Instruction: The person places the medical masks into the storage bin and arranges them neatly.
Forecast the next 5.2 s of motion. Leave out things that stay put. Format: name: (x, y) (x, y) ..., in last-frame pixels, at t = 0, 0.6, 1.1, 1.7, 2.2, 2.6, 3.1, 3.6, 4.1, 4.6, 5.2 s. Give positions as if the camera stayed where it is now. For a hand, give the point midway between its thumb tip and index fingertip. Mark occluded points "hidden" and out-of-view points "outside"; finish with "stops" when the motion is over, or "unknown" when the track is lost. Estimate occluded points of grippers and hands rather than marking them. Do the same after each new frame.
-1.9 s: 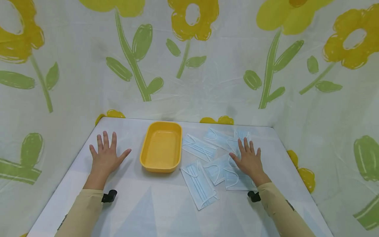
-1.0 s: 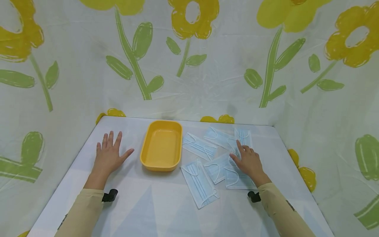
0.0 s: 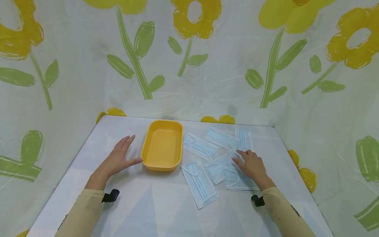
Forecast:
right hand: (235, 156) (235, 163) (237, 167) (239, 172) (240, 173) (239, 173) (240, 173) (241, 173) (242, 170) (243, 166) (244, 166)

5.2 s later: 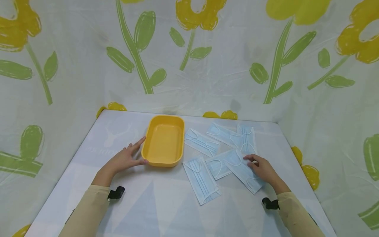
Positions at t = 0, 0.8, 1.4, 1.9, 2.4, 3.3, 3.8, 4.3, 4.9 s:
light blue medical mask: (244, 171) (242, 168) (241, 166) (239, 166) (238, 164) (234, 161) (232, 161) (229, 160) (225, 160)
right hand: (246, 163) (246, 159) (245, 158) (244, 157) (243, 155) (239, 154) (236, 153) (233, 153) (229, 152)

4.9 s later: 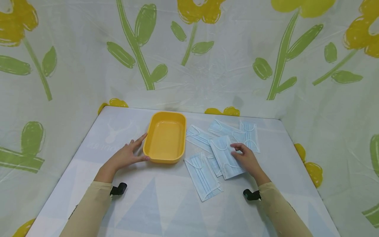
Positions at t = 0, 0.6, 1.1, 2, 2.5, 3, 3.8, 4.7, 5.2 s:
light blue medical mask: (227, 157) (224, 157) (222, 155) (215, 153) (212, 152) (207, 149) (198, 146) (189, 136) (181, 135)
right hand: (231, 150) (227, 149) (225, 147) (219, 145) (215, 144) (211, 142) (202, 138) (193, 130) (185, 129)

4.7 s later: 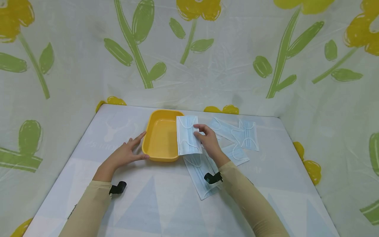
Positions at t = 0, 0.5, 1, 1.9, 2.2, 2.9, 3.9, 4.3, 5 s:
light blue medical mask: (188, 135) (180, 134) (176, 133) (163, 134) (161, 135) (161, 137) (164, 141) stops
right hand: (192, 129) (184, 127) (177, 126) (163, 129) (161, 131) (159, 134) (167, 135) (168, 134) (177, 135)

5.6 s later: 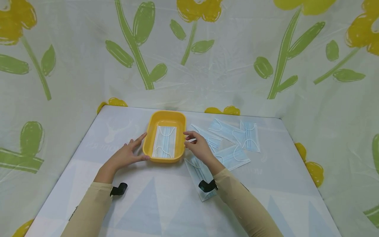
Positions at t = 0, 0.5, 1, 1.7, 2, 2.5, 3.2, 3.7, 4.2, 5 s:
light blue medical mask: (203, 178) (203, 178) (203, 178) (203, 178) (203, 178) (203, 178) (203, 178) (203, 178) (203, 177) (201, 166)
right hand: (183, 138) (187, 141) (189, 145) (194, 151) (198, 152) (200, 152) (201, 156) (202, 159) (202, 162) (203, 158)

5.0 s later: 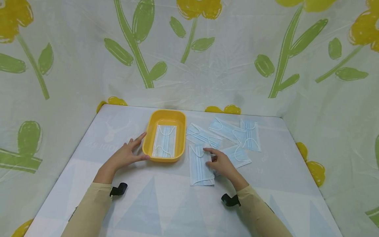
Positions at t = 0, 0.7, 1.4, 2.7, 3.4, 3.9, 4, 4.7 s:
light blue medical mask: (201, 165) (201, 165) (202, 160) (202, 154) (200, 150) (198, 147) (197, 146) (190, 142)
right hand: (204, 157) (204, 157) (206, 153) (206, 146) (204, 142) (201, 139) (201, 138) (194, 134)

